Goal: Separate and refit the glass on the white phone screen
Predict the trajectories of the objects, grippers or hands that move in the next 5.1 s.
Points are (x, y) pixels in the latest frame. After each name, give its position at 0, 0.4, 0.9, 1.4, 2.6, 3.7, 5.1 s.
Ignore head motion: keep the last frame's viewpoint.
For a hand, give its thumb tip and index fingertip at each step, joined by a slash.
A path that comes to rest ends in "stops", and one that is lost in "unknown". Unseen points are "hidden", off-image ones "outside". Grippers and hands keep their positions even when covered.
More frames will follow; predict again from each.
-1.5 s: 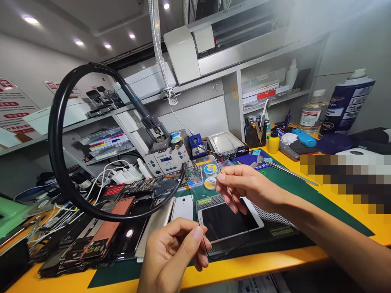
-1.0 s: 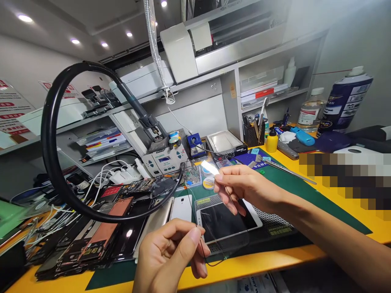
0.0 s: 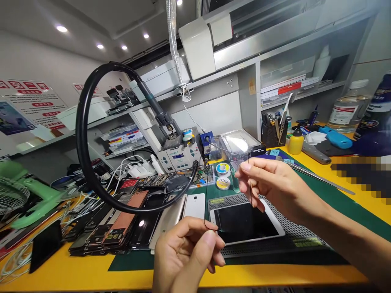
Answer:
clear glass screen panel: (230, 189) (228, 189) (229, 195) (249, 158) (240, 234) (243, 234) (243, 234)
right hand: (240, 165)/(242, 182) (237, 167)/(239, 184) (234, 169)/(237, 184) (259, 143)/(253, 143) (235, 212)/(230, 213) (278, 174)/(281, 175) (232, 163)/(230, 164)

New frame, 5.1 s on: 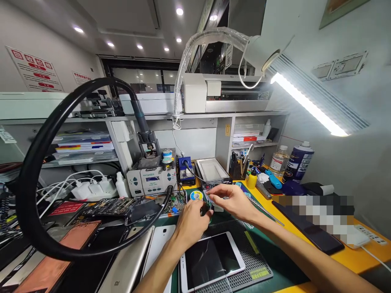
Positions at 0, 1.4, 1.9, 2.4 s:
right hand: (209, 196)/(207, 196) (210, 205)/(213, 206) (206, 202)/(211, 200) (210, 211)/(208, 204)

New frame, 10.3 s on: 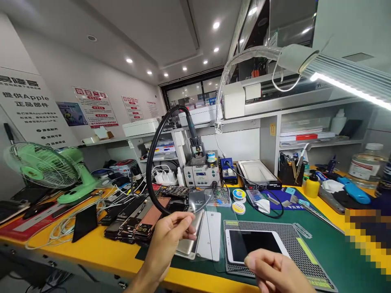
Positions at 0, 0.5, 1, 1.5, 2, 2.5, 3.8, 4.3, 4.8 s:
clear glass screen panel: (219, 236) (214, 258) (213, 281) outside outside outside outside outside (212, 269)
left hand: (193, 215)/(195, 217) (192, 225)/(192, 221) (197, 248)/(199, 247) (195, 251)/(200, 251) (191, 255)/(196, 260) (208, 259)/(213, 265) (209, 250)/(213, 256) (203, 240)/(209, 242) (186, 238)/(193, 239)

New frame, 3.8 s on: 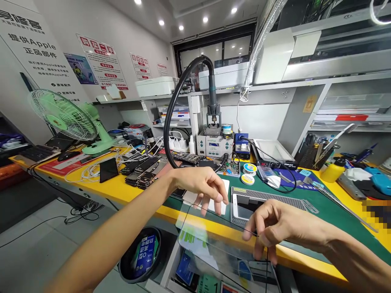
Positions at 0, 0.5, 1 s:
clear glass screen panel: (223, 248) (222, 232) (226, 216)
left hand: (228, 201)/(229, 207) (221, 193)/(225, 197) (203, 190)/(208, 193)
right hand: (265, 247)/(267, 242) (259, 233)/(263, 231) (260, 220)/(267, 222)

